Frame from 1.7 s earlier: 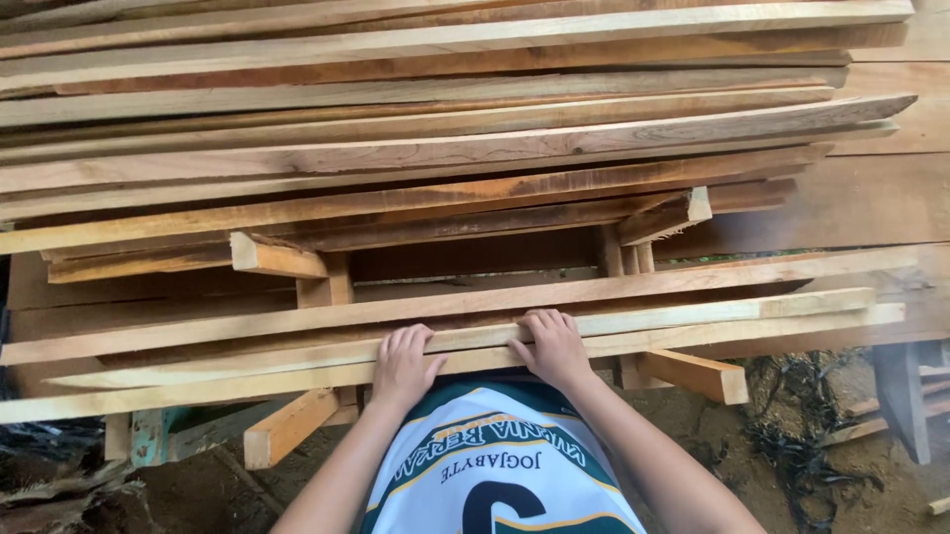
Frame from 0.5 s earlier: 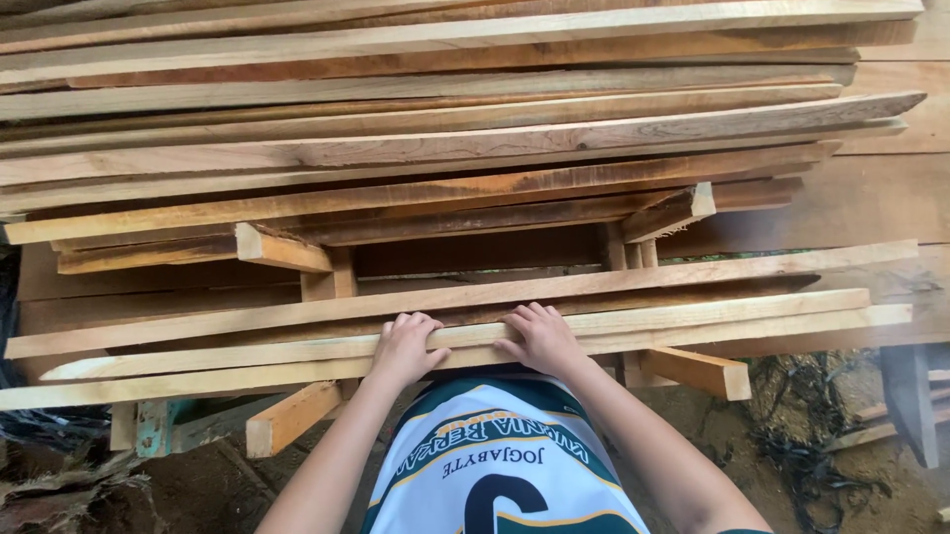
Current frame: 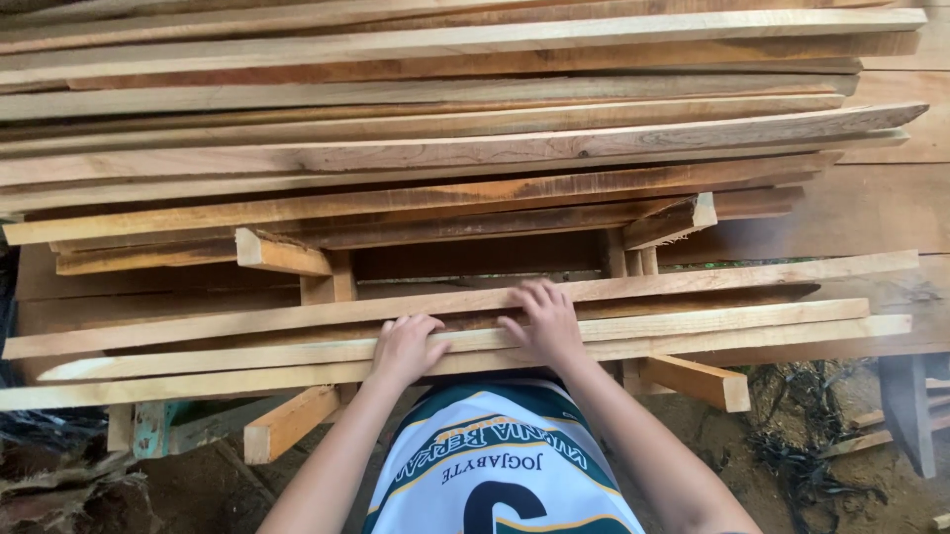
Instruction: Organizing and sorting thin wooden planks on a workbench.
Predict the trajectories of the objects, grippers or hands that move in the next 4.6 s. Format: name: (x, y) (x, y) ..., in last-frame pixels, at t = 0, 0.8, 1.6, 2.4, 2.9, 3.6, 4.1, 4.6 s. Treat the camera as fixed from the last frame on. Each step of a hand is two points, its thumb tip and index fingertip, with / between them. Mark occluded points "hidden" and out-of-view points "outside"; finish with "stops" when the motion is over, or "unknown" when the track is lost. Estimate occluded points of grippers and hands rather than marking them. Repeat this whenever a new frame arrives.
left hand: (447, 345)/(441, 329) (435, 316)/(424, 292) (434, 317)/(427, 296) (431, 317)/(421, 296) (440, 322)/(434, 295) (438, 320)/(434, 294) (435, 317)/(433, 292) (446, 324)/(430, 287)

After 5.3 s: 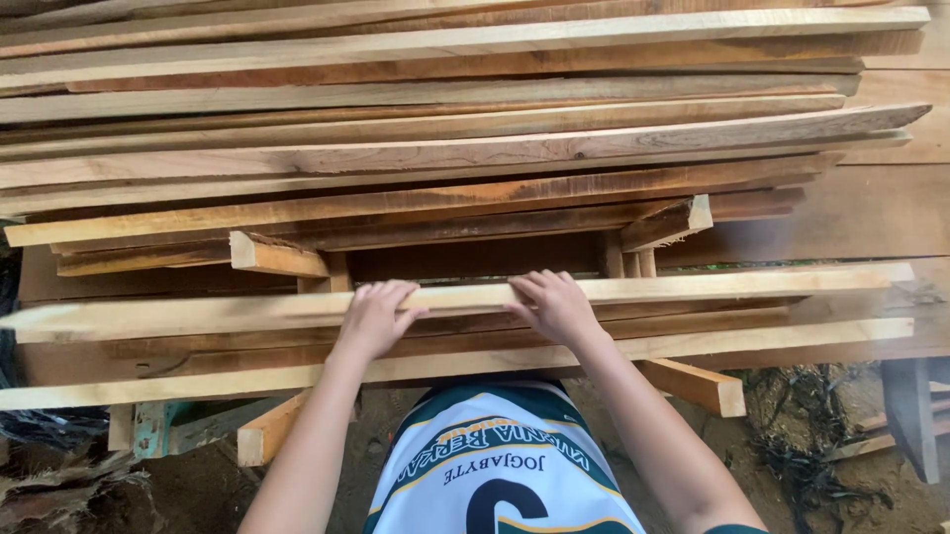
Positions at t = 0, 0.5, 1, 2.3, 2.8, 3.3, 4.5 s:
pale plank with pointed white tip: (463, 300) (455, 275) (447, 268) stops
pinkish plank with grey tapered end: (468, 151) (468, 151) (460, 164) (471, 176) (457, 142) stops
long pale beige plank: (460, 40) (460, 40) (460, 40) (460, 40) (460, 40) (457, 81) (449, 337)
left hand: (420, 309)/(416, 290) (417, 272)/(416, 266) (386, 194)/(380, 157) (379, 198)/(379, 171) (379, 126)/(367, 106) (360, 121)/(354, 84) (421, 355)/(418, 337)
right hand: (507, 306)/(512, 283) (495, 259)/(497, 248) (521, 185)/(527, 145) (537, 194)/(534, 157) (524, 123)/(536, 103) (527, 103)/(537, 66) (517, 342)/(533, 321)

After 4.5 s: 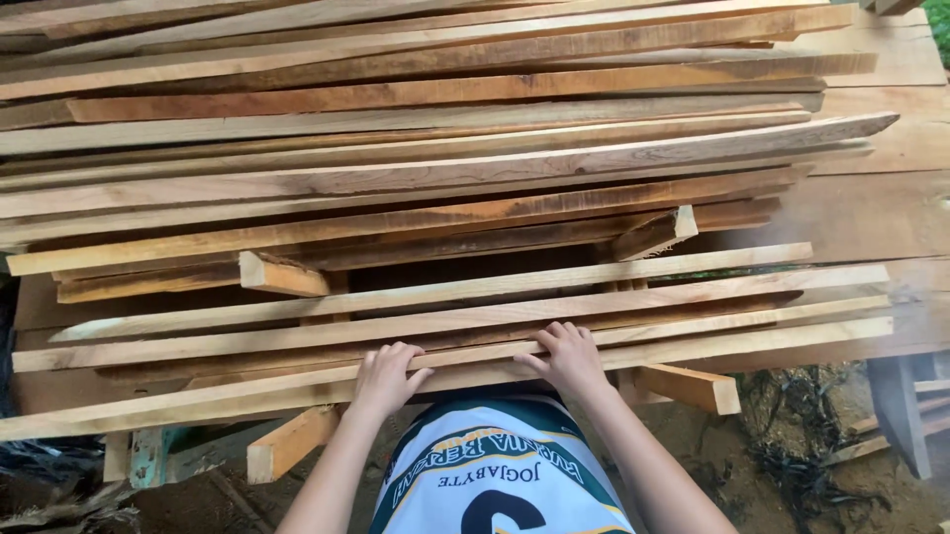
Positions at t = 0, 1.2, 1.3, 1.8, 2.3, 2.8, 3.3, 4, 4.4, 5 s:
left hand: (424, 374)/(421, 356) (431, 373)/(423, 347) (426, 371)/(421, 352) (425, 368)/(420, 338) (429, 368)/(421, 334) (441, 389)/(439, 353) (435, 385)/(435, 355) (435, 384)/(420, 341) (435, 386)/(420, 343) (434, 392)/(416, 348)
right hand: (518, 359)/(534, 338) (518, 360)/(518, 337) (517, 363)/(521, 340) (507, 352)/(505, 331) (505, 346)/(504, 325) (504, 351)/(512, 328) (499, 349)/(505, 333) (491, 352)/(499, 322) (473, 326)/(476, 297) (476, 331)/(479, 304)

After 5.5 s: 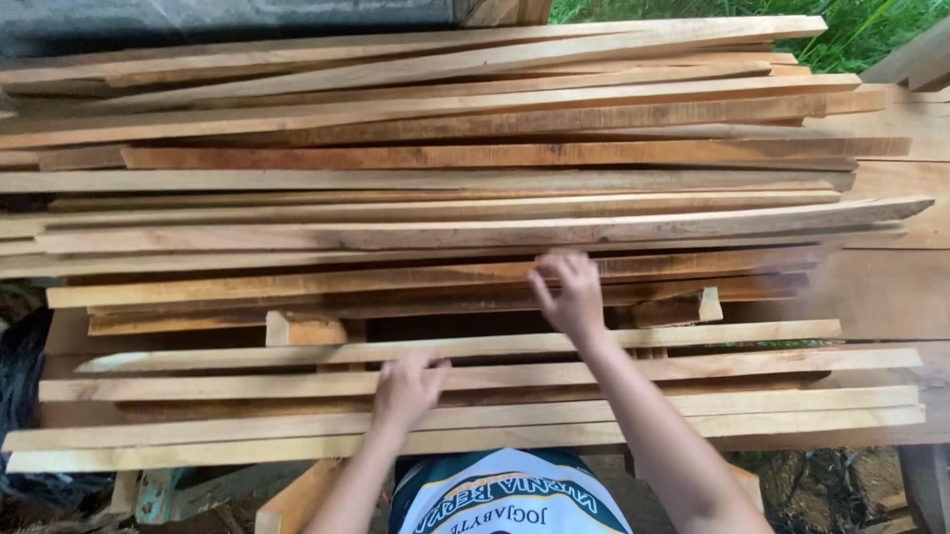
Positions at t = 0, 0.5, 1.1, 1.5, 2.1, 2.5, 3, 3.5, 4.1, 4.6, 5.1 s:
long pinkish plank: (479, 377) (479, 377) (479, 377) (479, 377) (479, 377) (479, 377) (479, 377) (496, 367) (490, 339) stops
long yellowish cream plank: (445, 209) (464, 205) (510, 187) (486, 365) (478, 386) (481, 384) (479, 386) stops
left hand: (451, 368)/(443, 359) (399, 221)/(389, 204) (457, 214)/(447, 192) (464, 373)/(453, 360) (466, 399)/(461, 378) (469, 397)/(461, 378) (467, 398)/(462, 379) (468, 403)/(461, 383) (471, 395)/(452, 372) (467, 401)/(454, 371) (464, 407)/(454, 383)
right hand: (528, 274)/(535, 266) (540, 216)/(549, 197) (537, 210)/(560, 177) (536, 371)/(555, 351) (522, 397)/(529, 374) (521, 392)/(529, 373) (514, 389)/(522, 361) (505, 369)/(521, 353) (503, 337)/(513, 321) (502, 397)/(514, 376) (501, 396)/(507, 380)

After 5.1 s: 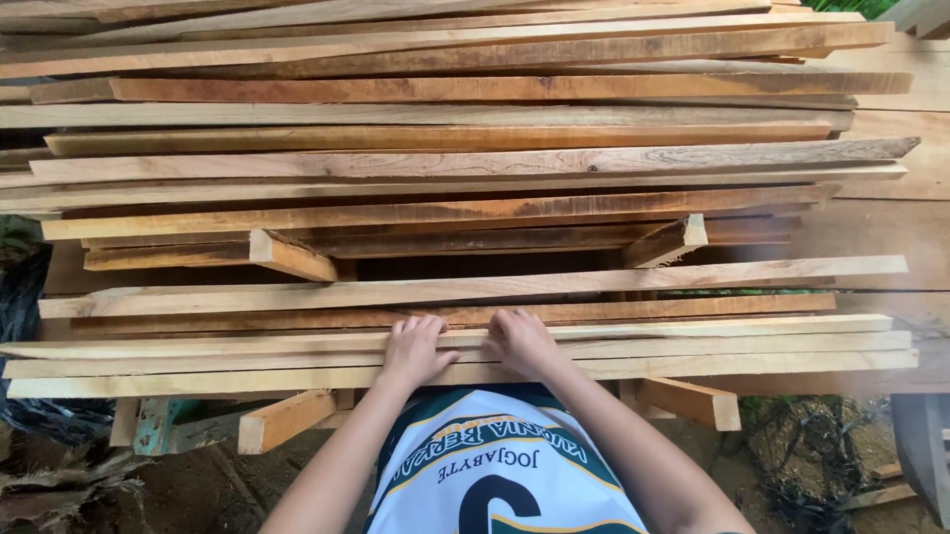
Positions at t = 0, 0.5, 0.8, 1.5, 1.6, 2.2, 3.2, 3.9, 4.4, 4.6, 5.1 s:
long pinkish plank: (475, 285) (475, 285) (475, 285) (480, 308) (478, 309) (478, 316) (479, 316) (484, 313) (482, 316) stops
left hand: (452, 357)/(443, 333) (454, 360)/(442, 326) (461, 370)/(444, 322) (453, 380)/(444, 321) (465, 376)/(435, 314) (444, 339)/(424, 306) (446, 341)/(421, 313) stops
right hand: (488, 347)/(495, 332) (487, 347)/(490, 328) (485, 345)/(489, 326) (497, 322)/(496, 297) (497, 320)/(495, 300) (501, 331)/(505, 306) (492, 323)/(503, 309) stops

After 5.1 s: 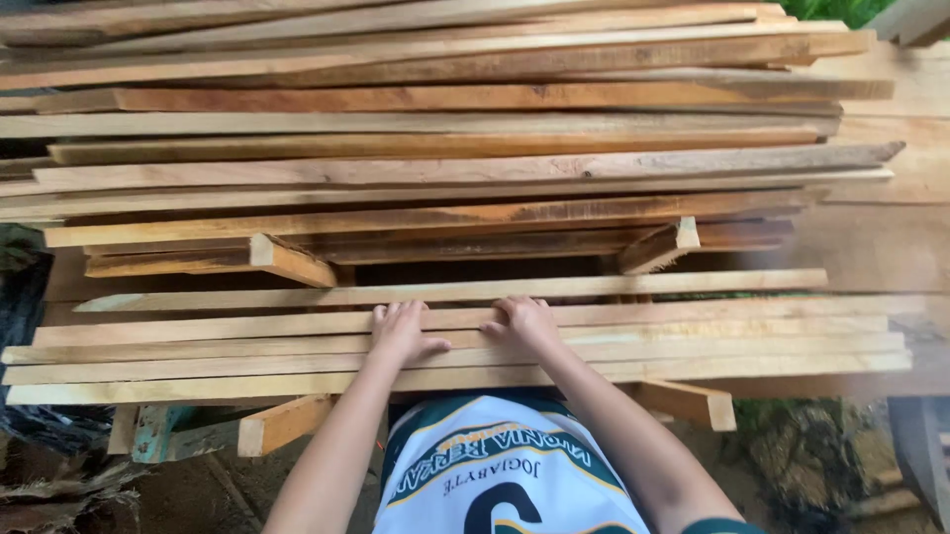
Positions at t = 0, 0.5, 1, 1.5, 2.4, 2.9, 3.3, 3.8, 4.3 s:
pale plank with pointed white tip: (457, 291) (457, 291) (457, 291) (457, 291) (457, 291) (465, 294) (472, 350) (473, 369) (474, 377)
left hand: (449, 346)/(424, 311) (442, 347)/(424, 323) (446, 346)/(425, 307) (449, 342)/(419, 303) (432, 314)/(416, 290) (425, 310)/(413, 295) (428, 364)/(417, 348) (435, 391)/(431, 364) (436, 393)/(433, 366)
right hand: (485, 327)/(495, 310) (490, 331)/(496, 317) (478, 333)/(474, 313) (475, 325)/(473, 314) (495, 303)/(498, 297) (522, 304)/(534, 286) (528, 356)/(530, 341) (525, 385)/(526, 354) (526, 386)/(524, 359)

